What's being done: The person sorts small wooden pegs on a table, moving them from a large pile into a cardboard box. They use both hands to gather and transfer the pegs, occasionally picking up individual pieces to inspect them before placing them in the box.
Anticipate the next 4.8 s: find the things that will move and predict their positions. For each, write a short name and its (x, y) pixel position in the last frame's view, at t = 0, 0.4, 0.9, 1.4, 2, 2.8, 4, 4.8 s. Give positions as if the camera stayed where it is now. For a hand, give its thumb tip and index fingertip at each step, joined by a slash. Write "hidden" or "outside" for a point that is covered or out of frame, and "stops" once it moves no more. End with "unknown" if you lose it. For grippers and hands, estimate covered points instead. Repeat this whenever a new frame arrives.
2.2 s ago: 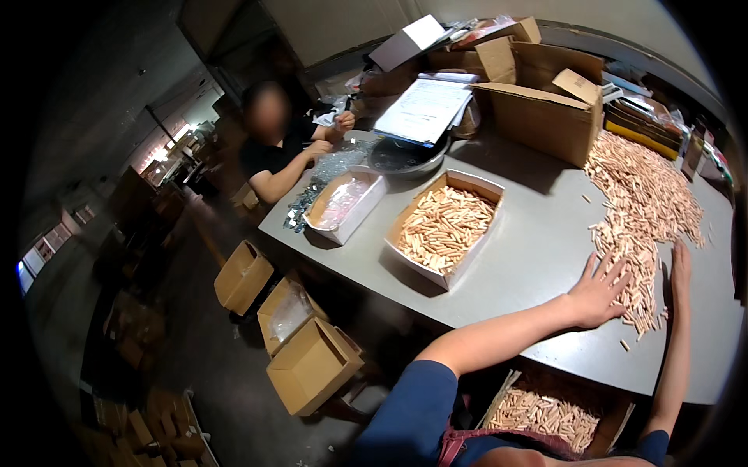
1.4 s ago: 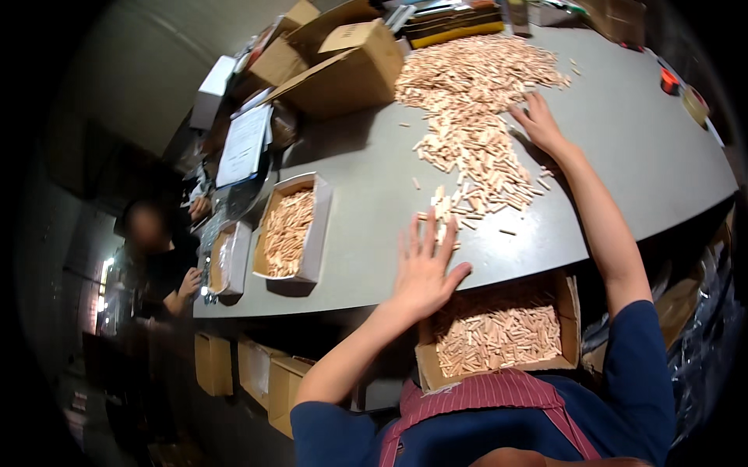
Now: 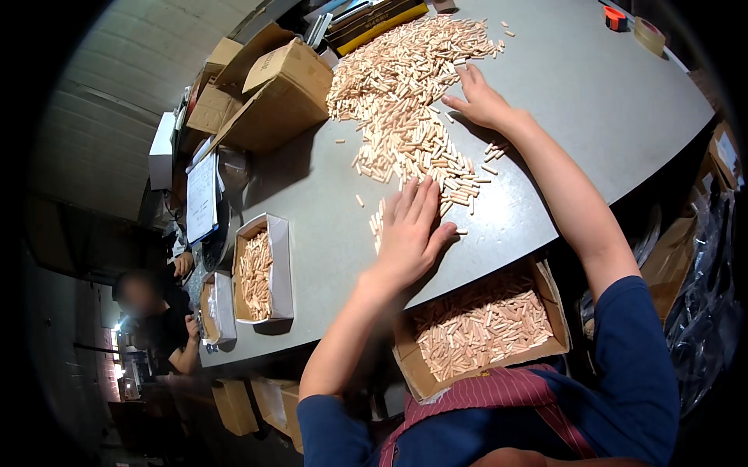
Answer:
bunch of small wooden pegs: (409, 208) (401, 222) (408, 224) (426, 234) (425, 239) (426, 232) (415, 234) (415, 234)
left hand: (446, 230)/(432, 184) (450, 273)/(420, 223) (432, 251)/(398, 207) (425, 269)/(388, 226) (431, 290)/(386, 249) (422, 261)/(414, 242) (343, 279)/(329, 251) (232, 458)/(311, 442)
right hand: (444, 99)/(460, 68) (440, 108)/(454, 78) (441, 111)/(452, 77) (441, 114)/(452, 79) (442, 115)/(451, 77) (441, 117)/(449, 87) (450, 111)/(458, 85) (460, 108)/(464, 83)

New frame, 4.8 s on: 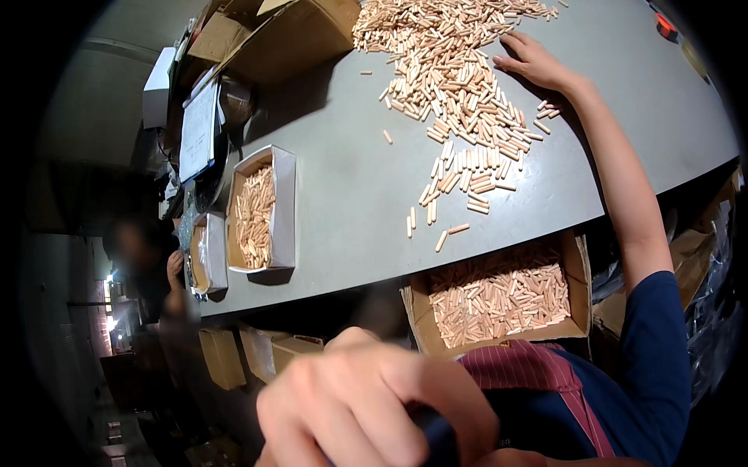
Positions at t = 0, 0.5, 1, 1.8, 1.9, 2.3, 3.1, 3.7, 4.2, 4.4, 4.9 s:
bunch of small wooden pegs: (460, 182) (460, 182) (460, 182) (457, 184) (462, 182) (446, 233) (446, 233) (446, 233) (462, 236) (466, 240) (496, 278)
left hand: outside/(337, 460) outside outside (443, 251)/(441, 204) (448, 277)/(454, 227) (438, 221)/(420, 172) (435, 281)/(392, 202) (445, 278)/(406, 202) (474, 279)/(474, 213) (470, 275)/(475, 217) (457, 302)/(487, 268)

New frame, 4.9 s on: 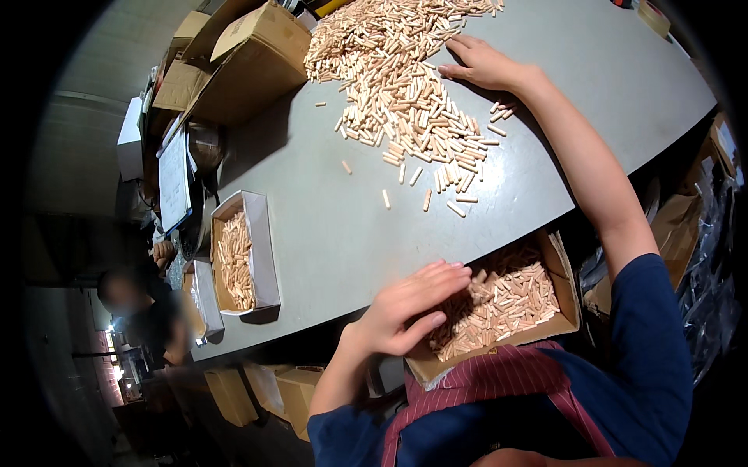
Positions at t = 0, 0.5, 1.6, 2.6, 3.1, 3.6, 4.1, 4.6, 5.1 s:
bunch of small wooden pegs: hidden (424, 142) (428, 194) (431, 217) (428, 227) (424, 229) (457, 252) (462, 222) hidden
left hand: (438, 316)/(463, 279) (451, 180)/(422, 122) (417, 230)/(381, 174) (369, 246)/(348, 209) (392, 277)/(393, 235) (408, 270)/(397, 218) (431, 325)/(446, 278) (492, 266)/(492, 203) (385, 232)/(365, 187)

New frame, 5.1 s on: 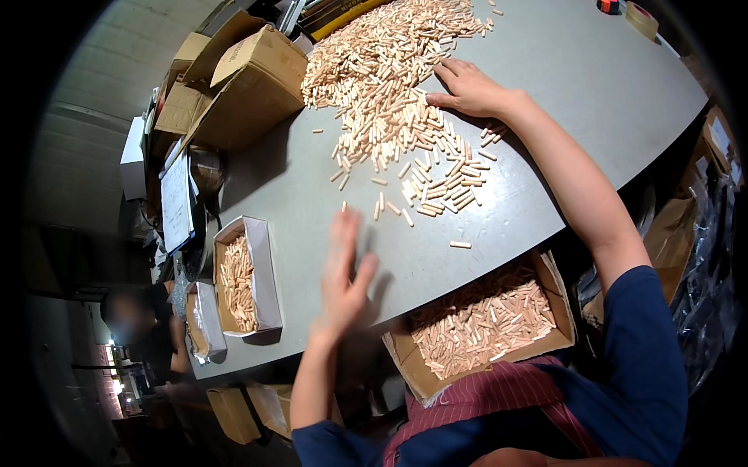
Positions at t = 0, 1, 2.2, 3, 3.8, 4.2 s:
bunch of small wooden pegs: (439, 187) (434, 224) (425, 253) (425, 253) (425, 253) (461, 244)
single small wooden peg: hidden hidden hidden hidden (409, 266) (460, 279)
left hand: (379, 260)/(359, 217) (456, 265)/(434, 203) (387, 292)/(395, 260) (392, 224)/(392, 215) (408, 271)/(409, 266) (457, 279)/(458, 274)

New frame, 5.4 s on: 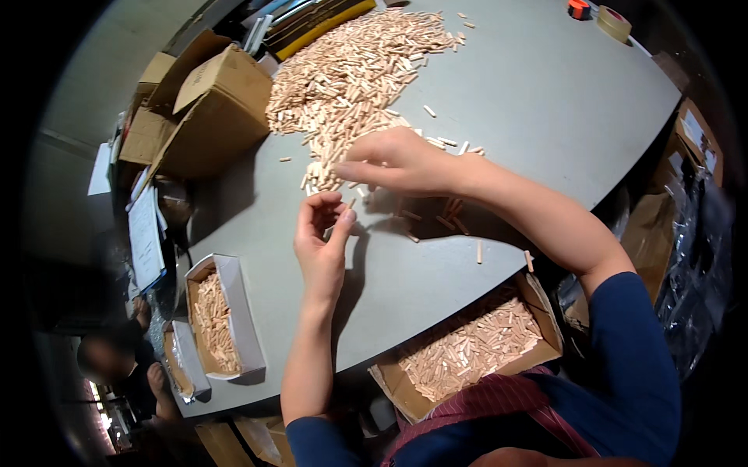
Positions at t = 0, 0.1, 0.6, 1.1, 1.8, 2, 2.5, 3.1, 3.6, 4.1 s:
single small wooden peg: (351, 204) (362, 208) (354, 208) (345, 208) (352, 214) (352, 215) (354, 223) (365, 224) (360, 213) (199, 296)
left hand: (349, 212)/(338, 198) (362, 216)/(357, 204) (332, 211)/(333, 197) (348, 213)/(331, 192) (349, 222)/(353, 217) (349, 222)/(353, 217) (353, 225)/(352, 233) (365, 227)/(359, 235) (354, 216)/(359, 221) (177, 282)/(177, 281)
right hand: (343, 174)/(353, 173) (338, 163)/(352, 169) (285, 177)/(295, 175) (347, 200)/(372, 215) (354, 202)/(378, 226) (356, 206)/(377, 223) (362, 223)/(380, 219) (369, 230)/(386, 232) (357, 204)/(381, 226) (398, 67)/(412, 92)

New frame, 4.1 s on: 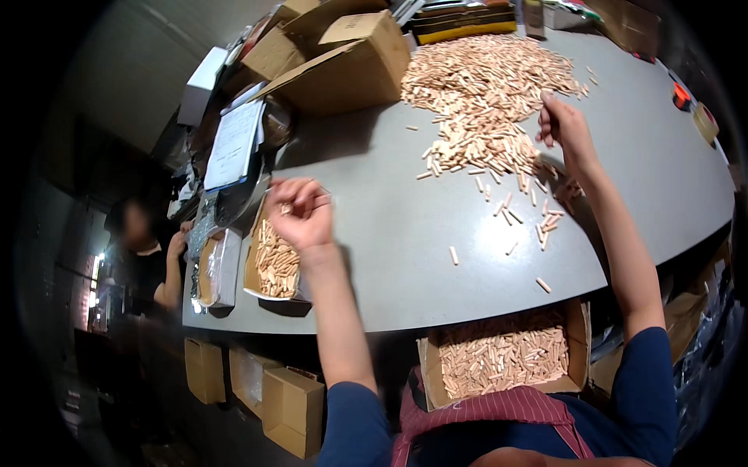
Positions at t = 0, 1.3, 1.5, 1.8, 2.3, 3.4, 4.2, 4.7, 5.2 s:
bunch of small wooden pegs: hidden (464, 201) (460, 228) (453, 218) (462, 222) (459, 235) (470, 237) (463, 245) (465, 240)
left hand: (269, 187)/(270, 186) (490, 243)/(497, 200) (490, 280)/(498, 235) (483, 270)/(476, 216) (494, 279)/(495, 225) (302, 231)/(289, 209) (463, 249)/(462, 202) (480, 304)/(474, 242) (475, 284)/(477, 235)
right hand: (543, 94)/(546, 119) (513, 115)/(506, 127) (512, 114)/(507, 125) (514, 115)/(510, 129) (511, 119)/(508, 127) (514, 131)/(509, 128) (518, 127)/(514, 125) stops

